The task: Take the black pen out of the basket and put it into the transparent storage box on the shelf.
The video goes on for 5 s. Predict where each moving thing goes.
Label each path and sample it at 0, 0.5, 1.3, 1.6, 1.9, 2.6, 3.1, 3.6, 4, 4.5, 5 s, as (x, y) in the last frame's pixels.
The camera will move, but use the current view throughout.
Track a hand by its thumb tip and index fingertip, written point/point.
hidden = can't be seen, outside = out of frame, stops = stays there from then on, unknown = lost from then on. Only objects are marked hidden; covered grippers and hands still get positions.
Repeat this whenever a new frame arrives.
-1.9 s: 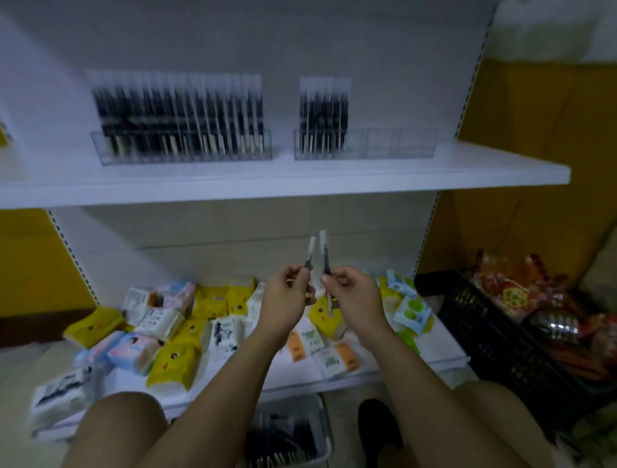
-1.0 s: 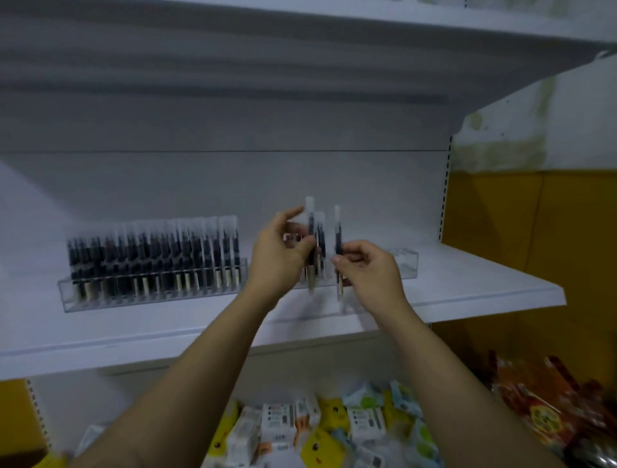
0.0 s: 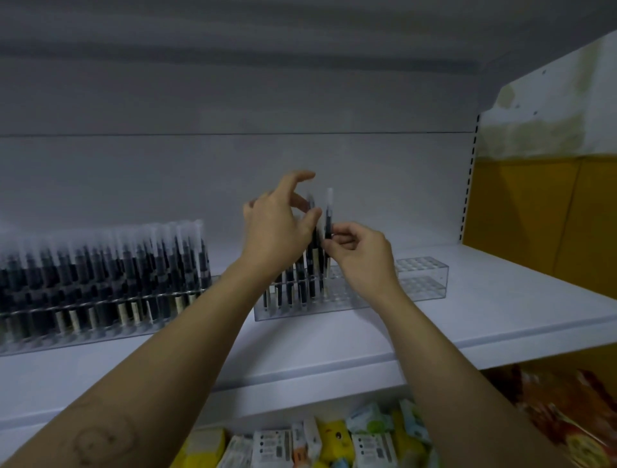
black pen with clear cap: (313, 234) (312, 248) (312, 258) (311, 260) hidden hidden hidden hidden hidden hidden hidden
black pen with clear cap: (328, 233) (327, 246) (323, 256) (323, 258) hidden hidden hidden hidden hidden hidden hidden
left hand: (321, 207)/(315, 171) (320, 216)/(312, 184) (317, 251)/(311, 201) (311, 260)/(302, 207) (307, 322)/(295, 257) outside outside outside outside outside outside
right hand: (322, 237)/(327, 227) (325, 257)/(328, 243) (322, 268)/(324, 263) (320, 275)/(337, 243) (302, 317)/(321, 255) outside outside outside outside outside outside

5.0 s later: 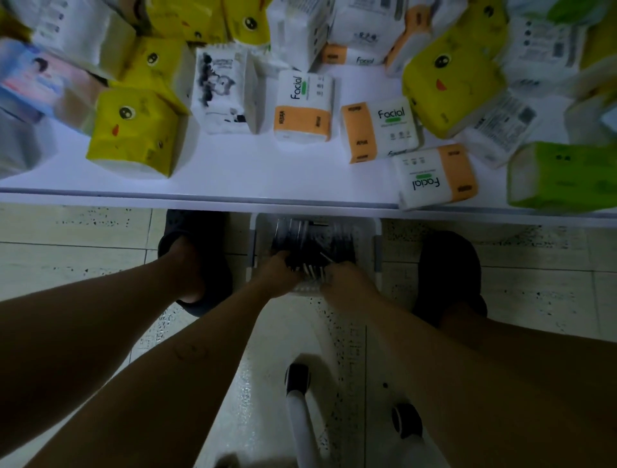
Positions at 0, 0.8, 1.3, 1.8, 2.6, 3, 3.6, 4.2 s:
black pen with clear cap: hidden (288, 262) (294, 268) (352, 283) hidden hidden hidden hidden
black pen with clear cap: hidden hidden (334, 270) (399, 285) hidden hidden hidden hidden
left hand: (307, 272)/(300, 258) (285, 287)/(299, 257) (296, 283)/(303, 257) (345, 272)/(363, 291) unknown
right hand: (326, 283)/(334, 290) (296, 266)/(291, 264) (322, 279)/(334, 264) (393, 265)/(391, 279) unknown

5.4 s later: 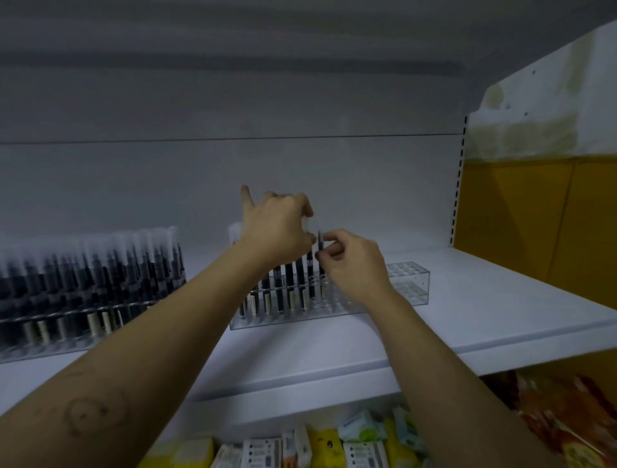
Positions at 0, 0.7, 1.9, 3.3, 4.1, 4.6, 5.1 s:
left hand: (316, 228)/(308, 206) (286, 299)/(278, 226) outside outside outside outside outside
right hand: (319, 250)/(321, 233) (295, 293)/(309, 230) outside outside outside outside outside

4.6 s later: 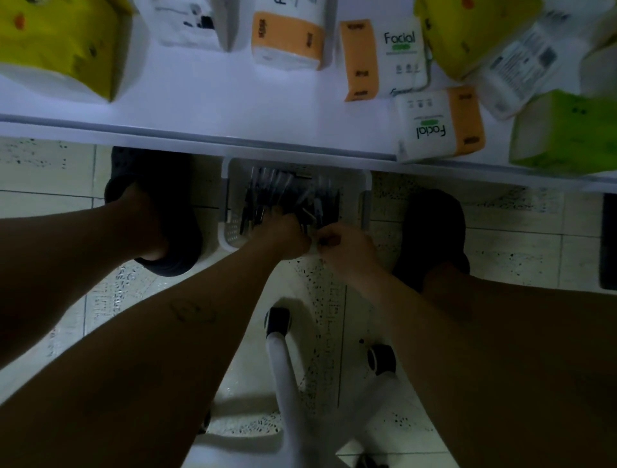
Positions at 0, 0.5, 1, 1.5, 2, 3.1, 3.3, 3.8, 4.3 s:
black pen with clear cap: hidden (308, 216) (322, 225) (338, 211) hidden hidden hidden hidden hidden
black pen with clear cap: (319, 230) (324, 235) (351, 238) (414, 224) hidden hidden hidden hidden hidden
left hand: (311, 238)/(298, 225) (297, 220)/(307, 216) (314, 248)/(319, 224) (335, 237)/(349, 223) unknown
right hand: (322, 241)/(314, 239) (326, 244)/(320, 240) (339, 253)/(354, 244) (407, 225)/(390, 249) unknown

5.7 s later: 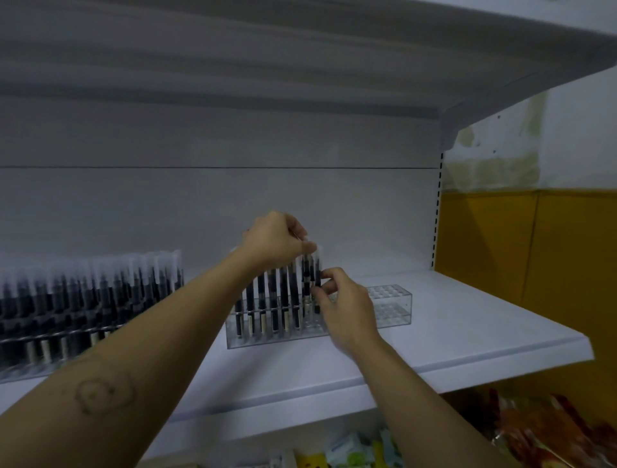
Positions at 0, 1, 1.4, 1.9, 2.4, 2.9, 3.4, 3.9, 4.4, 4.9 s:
left hand: (318, 243)/(308, 240) (300, 264)/(305, 228) (283, 353)/(286, 292) outside outside outside outside outside outside outside
right hand: (314, 285)/(317, 278) (313, 292)/(327, 271) (286, 352)/(307, 299) outside outside outside outside outside outside outside

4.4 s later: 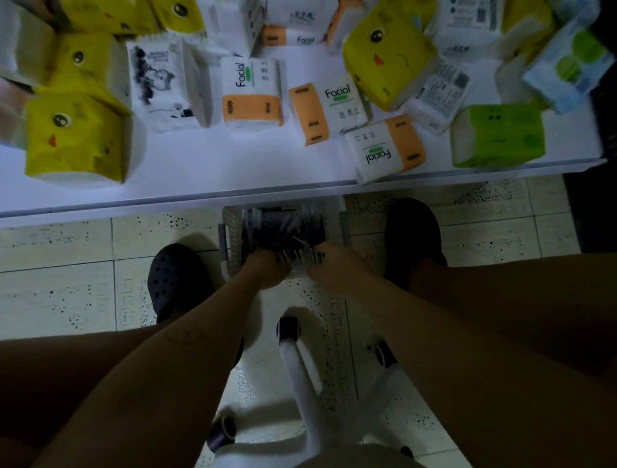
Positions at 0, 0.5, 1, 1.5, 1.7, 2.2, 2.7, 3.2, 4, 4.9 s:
black pen with clear cap: hidden (270, 253) (246, 253) (271, 245) (273, 239) (311, 238) hidden hidden hidden hidden
black pen with clear cap: hidden hidden hidden (308, 251) (317, 257) (350, 270) hidden hidden hidden hidden
left hand: (286, 264)/(281, 266) (268, 278)/(271, 251) (243, 278)/(253, 258) (270, 255)/(278, 254) (268, 246)/(282, 239) (312, 243)/(317, 245) unknown
right hand: (306, 264)/(310, 263) (284, 262)/(280, 247) (283, 253)/(280, 250) (308, 253)/(313, 238) (309, 255)/(312, 244) (350, 239)/(347, 247) unknown

